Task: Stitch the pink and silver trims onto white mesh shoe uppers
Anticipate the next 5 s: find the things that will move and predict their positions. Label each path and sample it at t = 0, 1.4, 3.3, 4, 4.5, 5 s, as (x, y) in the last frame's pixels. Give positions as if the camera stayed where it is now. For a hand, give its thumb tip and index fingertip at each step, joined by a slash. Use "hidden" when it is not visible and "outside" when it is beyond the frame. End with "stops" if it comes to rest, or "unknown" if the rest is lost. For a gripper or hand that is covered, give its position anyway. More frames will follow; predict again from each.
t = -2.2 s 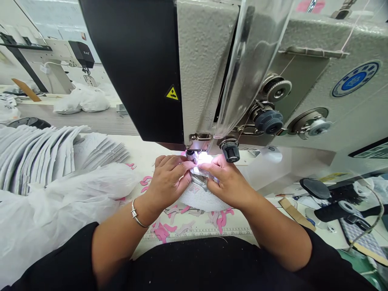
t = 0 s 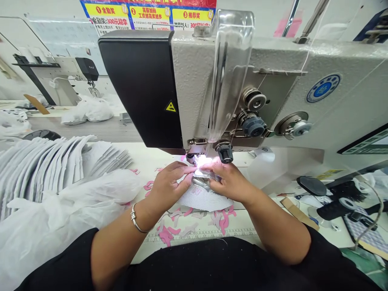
white mesh shoe upper: (200, 192) (200, 191) (196, 173) stops
white plastic bag: (76, 210) (76, 210) (76, 210) hidden hidden (123, 137)
right hand: (213, 180)/(198, 168) (208, 175)/(199, 169) (234, 198)/(229, 197) stops

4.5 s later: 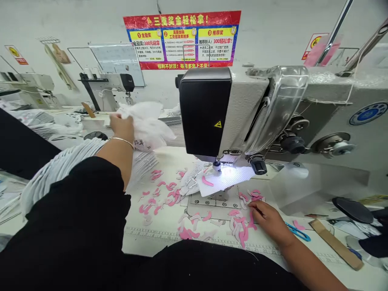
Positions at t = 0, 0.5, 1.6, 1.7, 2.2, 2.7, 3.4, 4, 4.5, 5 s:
curved pink trim: hidden hidden hidden hidden (182, 173) (184, 168) (219, 170) (219, 175) (221, 177) (223, 177)
right hand: (253, 209)/(248, 207) (254, 207)/(249, 206) (251, 210)/(247, 209) (250, 210)/(247, 209) (251, 211)/(247, 210) (252, 209)/(247, 208) (231, 186)/(226, 181) (232, 189)/(226, 186) (233, 190)/(224, 184) (232, 188)/(223, 182)

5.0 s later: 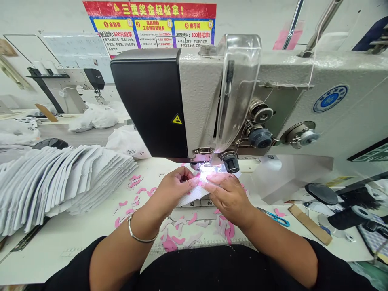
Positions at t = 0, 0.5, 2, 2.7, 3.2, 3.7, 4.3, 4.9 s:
white mesh shoe upper: (199, 188) (198, 190) (202, 189) (200, 188) (195, 179) (197, 176) (197, 177) (194, 178)
left hand: (201, 179)/(192, 182) (203, 178)/(199, 179) (205, 176)/(202, 176) (202, 176)/(198, 177) (194, 173)/(189, 174) (191, 177)/(187, 180) (191, 174)/(188, 177) (191, 165)/(185, 174)
right hand: (212, 188)/(201, 184) (216, 184)/(205, 184) (215, 178)/(207, 180) (217, 178)/(206, 179) (214, 182)/(203, 176) (212, 188)/(203, 178) (216, 189)/(202, 177) (206, 189)/(200, 176)

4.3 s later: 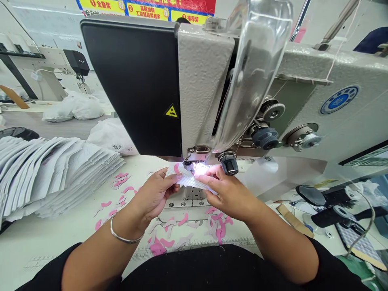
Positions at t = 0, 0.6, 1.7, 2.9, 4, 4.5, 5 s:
white mesh shoe upper: (190, 177) (187, 178) (188, 197) (189, 204) (188, 203) (189, 200) (187, 204)
bundle of white and silver pieces: hidden hidden hidden (165, 182) (145, 160) (151, 164) (151, 164)
curved pink trim: hidden hidden (189, 192) (189, 201) (189, 201) (190, 201) (187, 200)
curved pink trim: hidden hidden hidden hidden hidden (109, 218) (123, 195)
left hand: (184, 174)/(180, 177) (184, 165)/(178, 174) (176, 226)/(183, 219) (160, 187)/(153, 178) (140, 166)/(137, 163) (109, 220)/(111, 216) (125, 201)/(122, 198)
right hand: (209, 190)/(196, 177) (199, 190)/(194, 176) (208, 191)/(202, 192) (206, 185)/(200, 178) (206, 186)/(200, 179) (205, 186)/(199, 180) (204, 183)/(198, 178)

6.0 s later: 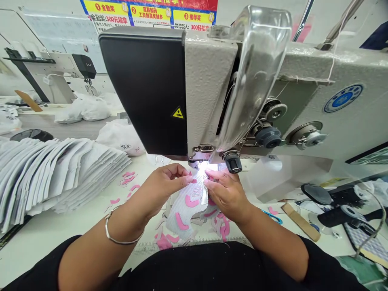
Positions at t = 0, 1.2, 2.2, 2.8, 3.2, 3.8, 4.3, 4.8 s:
white mesh shoe upper: (191, 204) (191, 206) (188, 204) (189, 204) (191, 202) (191, 198) (186, 191) (187, 187)
curved pink trim: (191, 202) (191, 205) (188, 202) (189, 201) (191, 201) (188, 193) (177, 178) (176, 173)
left hand: (193, 177)/(187, 178) (199, 177)/(195, 179) (204, 172)/(198, 170) (203, 174)/(198, 170) (202, 174)/(195, 170) (193, 185)/(196, 185) (175, 168)/(176, 163) (163, 180)/(168, 185)
right hand: (210, 185)/(205, 184) (209, 186)/(200, 180) (210, 184)/(201, 180) (210, 183)/(202, 178) (210, 182)/(201, 179) (207, 180)/(201, 173) (203, 187)/(199, 175) (204, 182)/(199, 172)

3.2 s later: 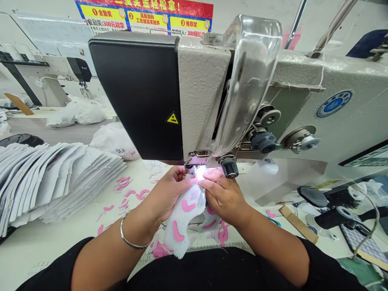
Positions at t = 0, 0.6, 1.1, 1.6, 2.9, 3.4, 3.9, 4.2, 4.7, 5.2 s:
white mesh shoe upper: (188, 209) (188, 204) (183, 196) (184, 193) (187, 191) (186, 196) (191, 207) (193, 205) stops
curved pink trim: (188, 207) (185, 199) (174, 183) (173, 178) hidden hidden (187, 207) stops
curved pink trim: hidden hidden hidden hidden hidden hidden hidden (235, 194) (221, 193) (210, 192)
left hand: (199, 178)/(192, 175) (190, 191)/(193, 190) (171, 173)/(172, 168) (160, 186)/(164, 191) (180, 174)/(178, 182) (179, 192)/(179, 185) (190, 191)/(185, 195) (191, 190)/(187, 193) (192, 190)/(188, 190) (196, 186)/(190, 185)
right hand: (207, 187)/(199, 183) (205, 185)/(198, 177) (201, 192)/(196, 180) (202, 187)/(196, 177) (200, 196)/(198, 181) (203, 192)/(200, 181) (213, 179)/(205, 173) (233, 179)/(229, 178) (224, 195)/(224, 195) (214, 186)/(215, 188)

